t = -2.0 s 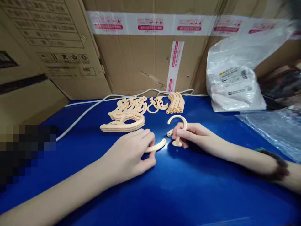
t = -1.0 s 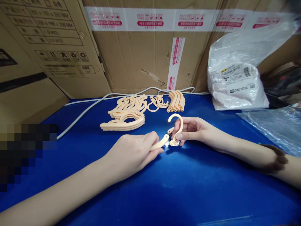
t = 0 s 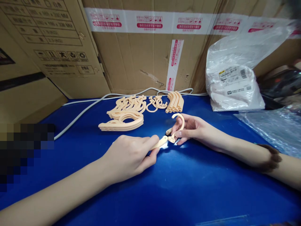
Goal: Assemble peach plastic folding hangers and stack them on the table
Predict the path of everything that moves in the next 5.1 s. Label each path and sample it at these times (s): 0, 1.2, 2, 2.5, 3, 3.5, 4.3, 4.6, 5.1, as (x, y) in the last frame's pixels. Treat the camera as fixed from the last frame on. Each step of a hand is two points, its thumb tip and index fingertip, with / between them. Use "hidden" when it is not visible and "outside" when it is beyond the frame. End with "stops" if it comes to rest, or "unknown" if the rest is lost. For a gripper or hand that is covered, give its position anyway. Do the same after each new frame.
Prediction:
left hand: (157, 149)/(152, 152) (159, 147)/(161, 144) (159, 148)/(161, 146) (159, 146)/(160, 143) (156, 146)/(158, 141) (155, 145)/(158, 140) (155, 145)/(158, 142) (155, 146)/(157, 143) (160, 148)/(157, 147)
right hand: (174, 136)/(176, 126) (178, 131)/(168, 111) (176, 132)/(167, 114) (175, 131)/(167, 116) (174, 132)/(167, 117) stops

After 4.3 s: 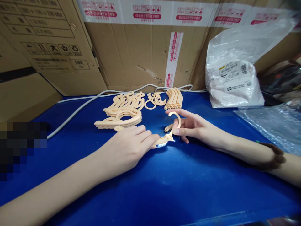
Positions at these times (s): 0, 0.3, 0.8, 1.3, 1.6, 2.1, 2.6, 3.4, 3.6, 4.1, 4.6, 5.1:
peach plastic hanger hook: (178, 124) (178, 124) (180, 125) (180, 125) (180, 126) (180, 124) (178, 119) (156, 119) (155, 121) (155, 121) stops
peach plastic hanger arm: (150, 143) (150, 143) (150, 144) (150, 145) (150, 145) (149, 143) (145, 142) (133, 157) (132, 159) stops
peach plastic hanger arm: (171, 127) (171, 127) (171, 127) (171, 127) (171, 127) (171, 127) (171, 127) (182, 129) (183, 131) (183, 142) (181, 145) (180, 146)
left hand: (153, 143)/(156, 140) (153, 144)/(155, 141) (158, 146)/(155, 144) (157, 148)/(158, 144) (155, 148)/(159, 143) (152, 144)/(158, 139) (155, 144)/(165, 135) (160, 136)/(154, 139) (159, 136)/(153, 141) (157, 136)/(155, 139) (157, 133)/(156, 138) (157, 134)/(158, 138)
right hand: (172, 132)/(165, 114) (173, 133)/(165, 115) (174, 133)/(166, 116) (173, 135)/(166, 118) (174, 136)/(165, 119) (174, 134)/(168, 118) (174, 135)/(169, 108) (175, 128)/(172, 129) (178, 130)/(174, 133) (174, 144)/(170, 143) (174, 148)/(165, 143) (174, 149)/(165, 142)

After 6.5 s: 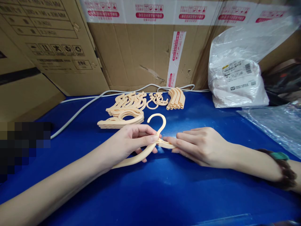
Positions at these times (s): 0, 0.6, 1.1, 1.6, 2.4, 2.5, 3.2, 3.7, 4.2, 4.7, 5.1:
peach plastic hanger hook: (162, 123) (162, 122) (163, 123) (164, 124) (165, 124) (165, 124) (168, 129) (167, 129) (166, 127) (168, 129) (168, 129)
peach plastic hanger arm: (135, 160) (136, 161) (137, 160) (138, 159) (139, 159) (138, 159) (132, 149) (132, 149) (132, 150) (135, 152) (135, 152)
peach plastic hanger arm: (182, 148) (182, 150) (182, 151) (182, 152) (182, 150) (182, 151) (180, 146) (178, 140) (179, 134) (175, 132) (174, 132)
left hand: (162, 138)/(161, 142) (164, 140)/(161, 143) (165, 140)/(161, 145) (164, 140)/(161, 149) (164, 141)/(163, 151) (164, 141)/(163, 151) (160, 149)/(154, 151) (159, 149)/(151, 152) (160, 150)/(152, 152) (163, 157)/(152, 159) (163, 158)/(152, 159)
right hand: (176, 150)/(167, 142) (177, 153)/(165, 143) (176, 154)/(165, 145) (177, 155)/(166, 148) (176, 153)/(166, 147) (177, 153)/(166, 147) (177, 151)/(171, 149) (176, 146)/(172, 141) (178, 152)/(168, 145) (178, 150)/(166, 140) (177, 150)/(165, 141)

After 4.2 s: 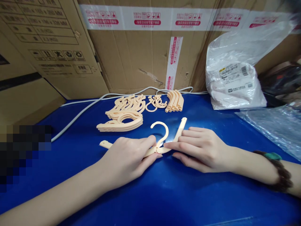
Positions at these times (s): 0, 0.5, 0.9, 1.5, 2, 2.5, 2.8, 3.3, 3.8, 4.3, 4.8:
peach plastic hanger hook: (165, 131) (167, 132) (166, 132) (165, 132) (167, 126) (168, 131) (169, 132) (169, 133) (169, 132) (172, 129) (173, 128)
peach plastic hanger arm: (130, 153) (133, 156) (133, 155) (141, 158) (157, 157) (171, 149) (171, 146) (172, 145) (172, 146) (174, 147) (175, 147)
peach plastic hanger arm: (177, 137) (173, 135) (172, 135) (171, 134) (172, 124) (170, 125) (170, 126) (171, 127) (172, 126) (175, 122) (177, 122)
left hand: (158, 153)/(151, 155) (162, 160)/(150, 163) (161, 161)/(150, 163) (161, 163)/(156, 159) (159, 161)/(158, 157) (157, 150)/(151, 152) (155, 148)/(154, 148) (154, 148)/(156, 147) (152, 137)/(153, 133) (131, 99)/(127, 103) (145, 98)/(138, 97)
right hand: (176, 156)/(166, 148) (176, 154)/(164, 144) (175, 153)/(163, 144) (177, 144)/(171, 147) (175, 135)/(175, 136) (181, 130)/(177, 135) (183, 130)/(177, 134) (179, 128)/(176, 130) (172, 151)/(169, 147) (174, 151)/(175, 151) (176, 151)/(175, 152)

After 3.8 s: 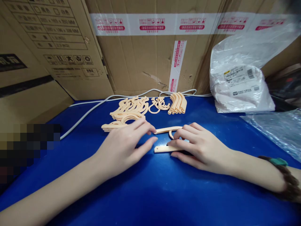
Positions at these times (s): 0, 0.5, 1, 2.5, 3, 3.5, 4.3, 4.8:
peach plastic hanger hook: (171, 134) (174, 131) (175, 130) (176, 132) (177, 132) (178, 128) stops
peach plastic hanger arm: (174, 148) (176, 149) (177, 149) (180, 148) (180, 149) (181, 144) stops
peach plastic hanger arm: (174, 128) (178, 124) (179, 124) (181, 127) (182, 127) (183, 122) (183, 120) (184, 120)
small peach plastic hanger clip: hidden hidden (145, 98) (170, 141) (154, 139) (154, 140) (157, 141) (158, 142)
left hand: (154, 138)/(155, 135) (135, 101)/(131, 104) (149, 100)/(142, 99) (169, 147)/(163, 147) (162, 140)/(153, 148) (159, 140)/(155, 147) (161, 139)/(152, 147) (162, 141)/(156, 148)
right hand: (174, 153)/(171, 148) (176, 152)/(177, 153) (178, 153)/(177, 153) (178, 153)/(179, 154) (179, 153)/(180, 156) (177, 148)/(177, 147) (177, 151)/(180, 149) (178, 148)/(180, 149)

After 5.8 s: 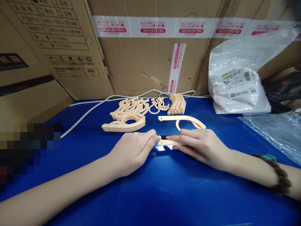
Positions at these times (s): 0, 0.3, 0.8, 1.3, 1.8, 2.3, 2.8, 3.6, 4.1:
peach plastic hanger hook: (178, 125) (178, 124) (176, 127) (175, 128) (174, 131) stops
peach plastic hanger arm: (180, 143) (180, 143) (178, 145) (178, 146) (177, 147) (177, 147) stops
peach plastic hanger arm: (182, 117) (183, 118) (181, 120) (180, 122) (178, 125) (177, 127) (179, 123) (178, 126) (177, 126)
small peach plastic hanger clip: (158, 140) (158, 141) (156, 145) (157, 146) (156, 148) (156, 148) (155, 148) (155, 150) (155, 152)
left hand: (158, 137)/(151, 149) (158, 138)/(152, 150) (163, 148)/(151, 149) (163, 149)/(150, 150) (159, 148)/(149, 150) (161, 149)/(149, 149) (159, 150)/(149, 152) stops
right hand: (177, 146)/(167, 140) (177, 146)/(168, 141) (176, 149)/(168, 143) (176, 151)/(168, 145) (175, 152)/(166, 146) (175, 153)/(165, 149) (175, 152)/(166, 146) (175, 154)/(164, 148) (175, 154)/(164, 148)

